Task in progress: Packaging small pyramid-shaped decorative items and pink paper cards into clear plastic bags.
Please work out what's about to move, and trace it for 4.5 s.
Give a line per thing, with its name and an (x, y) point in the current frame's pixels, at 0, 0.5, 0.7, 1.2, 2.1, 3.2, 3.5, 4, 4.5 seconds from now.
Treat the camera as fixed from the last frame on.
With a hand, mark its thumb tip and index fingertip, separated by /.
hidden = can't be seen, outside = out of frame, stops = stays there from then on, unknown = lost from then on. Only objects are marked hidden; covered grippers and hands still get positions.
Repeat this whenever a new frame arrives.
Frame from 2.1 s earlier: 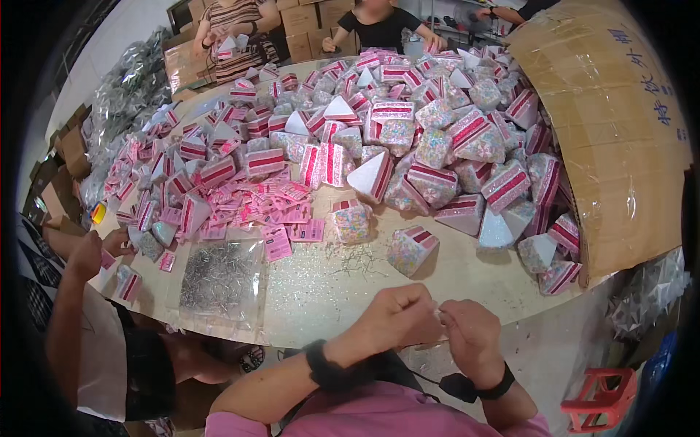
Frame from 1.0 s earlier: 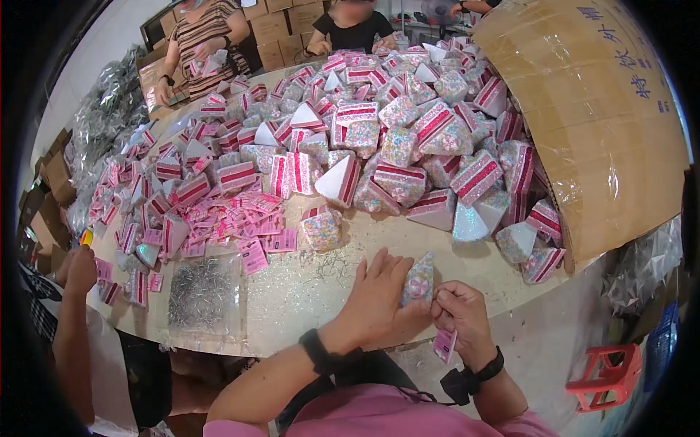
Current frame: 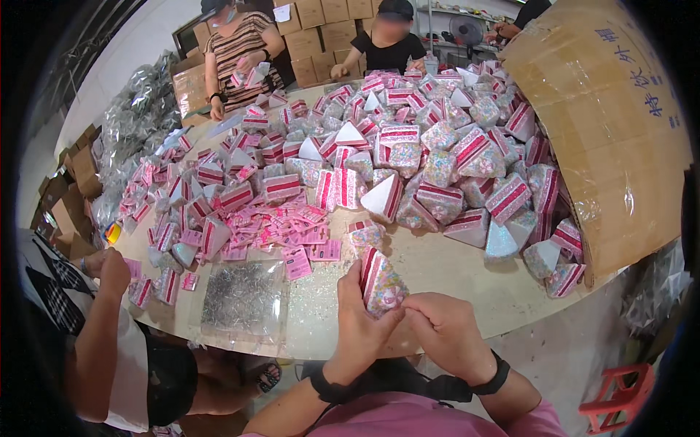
glittery cake-slice ornament: (382, 283) (386, 282) (387, 280) (393, 277) (235, 209) stops
pink paper tag: (296, 262) (296, 262) (296, 262) (296, 262) (296, 262) (296, 262) (296, 262) (296, 262) (313, 261)
left hand: (399, 308)/(360, 260) (403, 308)/(363, 258) (398, 308)/(362, 256) (394, 314)/(363, 260) (364, 290)/(360, 287) (363, 286)/(358, 277) (381, 289)/(376, 287) (374, 287)/(369, 286) (311, 262)/(302, 250)
right hand: (413, 313)/(406, 305) (418, 312)/(411, 304) (418, 315)/(411, 307) (404, 305)/(413, 302) (431, 300)/(426, 301) (400, 274)/(400, 280) (397, 285)/(396, 289) (402, 292)/(403, 291) (408, 291)/(405, 291)

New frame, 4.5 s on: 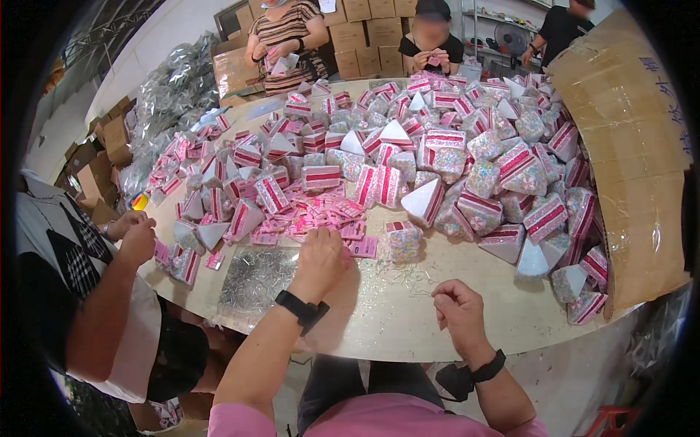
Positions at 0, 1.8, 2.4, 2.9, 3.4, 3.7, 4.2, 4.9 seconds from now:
glittery cake-slice ornament: (402, 241) (402, 241) (402, 241) (402, 241) (407, 237) (409, 235) (395, 276) (387, 283)
pink paper tag: (345, 256) (415, 315) (424, 370) hidden hidden hidden hidden hidden
left hand: (343, 256)/(335, 243) (408, 302)/(404, 303) (400, 354)/(404, 338) (428, 320)/(422, 335) (424, 226)/(400, 226) (403, 237)/(392, 230) (397, 300)/(394, 268) (399, 307)/(374, 267)
right hand: (437, 297)/(433, 298) (418, 298)/(415, 297) (414, 336)/(411, 339) (433, 335)/(435, 329) (462, 321)/(462, 319) (463, 321)/(461, 318) (433, 317)/(428, 306) (419, 320)/(411, 307)

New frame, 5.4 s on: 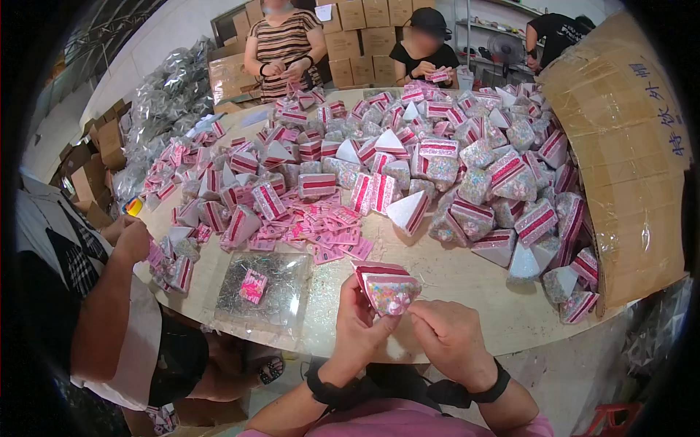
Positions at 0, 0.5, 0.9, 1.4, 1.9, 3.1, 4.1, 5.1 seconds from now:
glittery cake-slice ornament: (386, 287) (385, 288) (382, 289) (383, 288) (383, 285) (390, 290) (393, 290) (251, 157)
left hand: (402, 313)/(373, 271) (394, 313)/(368, 272) (390, 311)/(361, 272) (392, 309)/(369, 271) (397, 306)/(367, 274) (400, 313)/(379, 279) (395, 315)/(376, 271) (268, 188)/(285, 186)
right hand: (418, 321)/(411, 309) (419, 325)/(417, 317) (420, 322)/(421, 320) (419, 316)/(418, 312) (418, 309)/(415, 304) (426, 310)/(419, 306) (420, 307)/(421, 305) (444, 297)/(441, 297)

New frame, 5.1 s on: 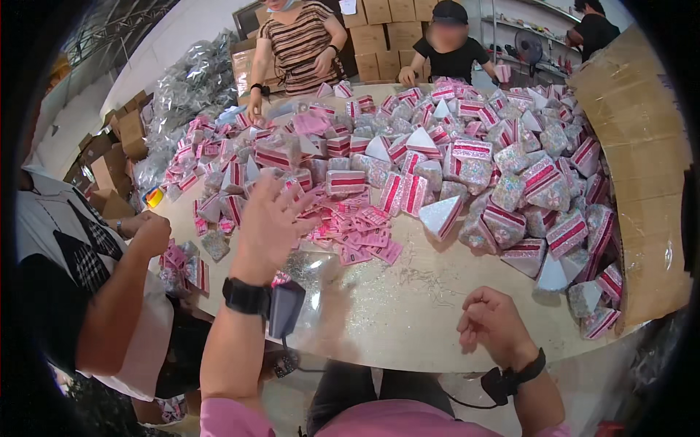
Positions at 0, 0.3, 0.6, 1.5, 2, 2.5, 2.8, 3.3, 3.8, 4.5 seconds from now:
pink paper tag: (280, 279) (280, 279) (276, 284) (270, 282) (254, 267) (354, 327) (398, 323) (403, 325) stops
left hand: (296, 187)/(314, 185) (375, 323)/(375, 317) (271, 284)/(263, 274) (266, 276)/(261, 267) (248, 253)/(251, 246) (351, 304)/(361, 300) (395, 301)/(405, 298) (400, 303)/(406, 298) (402, 314)/(410, 306) (397, 307)/(395, 312)
right hand: (471, 307)/(468, 306) (477, 319)/(474, 319) (467, 326)/(465, 326) (438, 295)/(438, 293) (444, 285)/(446, 285) (447, 282)/(441, 285) (442, 292)/(439, 288) (422, 316)/(421, 313) (424, 319)/(418, 320) (426, 304)/(421, 298)

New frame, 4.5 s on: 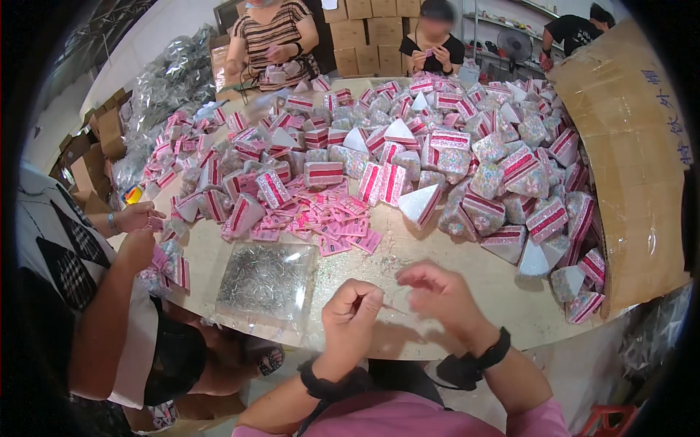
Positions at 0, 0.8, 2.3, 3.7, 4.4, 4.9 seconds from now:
glittery cake-slice ornament: (421, 204) (421, 204) (421, 204) (398, 260) (399, 275) (396, 269)
pink paper tag: (388, 307) (421, 349) (466, 314) (466, 315) hidden hidden
left hand: (380, 294)/(379, 299) (402, 320)/(401, 316) (440, 241)/(431, 239) (366, 239)/(407, 238) (393, 283)/(385, 243) (397, 291)/(376, 238)
right hand: (409, 290)/(404, 284) (409, 325)/(405, 321) (457, 274)/(452, 278) (468, 269)/(461, 273) (429, 300)/(424, 288) (428, 301)/(423, 292)

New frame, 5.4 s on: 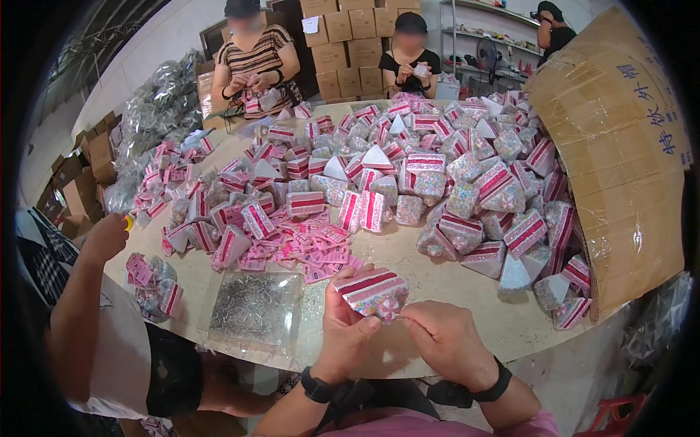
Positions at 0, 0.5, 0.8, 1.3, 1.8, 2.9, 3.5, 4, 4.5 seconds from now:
glittery cake-slice ornament: (373, 294) (372, 295) (376, 297) (375, 299) (375, 298) (369, 308) (236, 188) stops
left hand: (382, 319)/(353, 267) (393, 328)/(355, 270) (393, 329)/(359, 274) (390, 325)/(359, 269) (392, 321)/(361, 272) (385, 321)/(361, 280) (319, 274)/(318, 263) (379, 300)/(373, 297) (375, 296)/(375, 297)
right hand: (409, 324)/(404, 315) (412, 325)/(410, 320) (412, 327)/(407, 322) (409, 320)/(403, 319) (407, 321)/(404, 318) (397, 321)/(387, 293) (426, 308)/(416, 309) (427, 316)/(418, 315) (421, 314)/(413, 313)

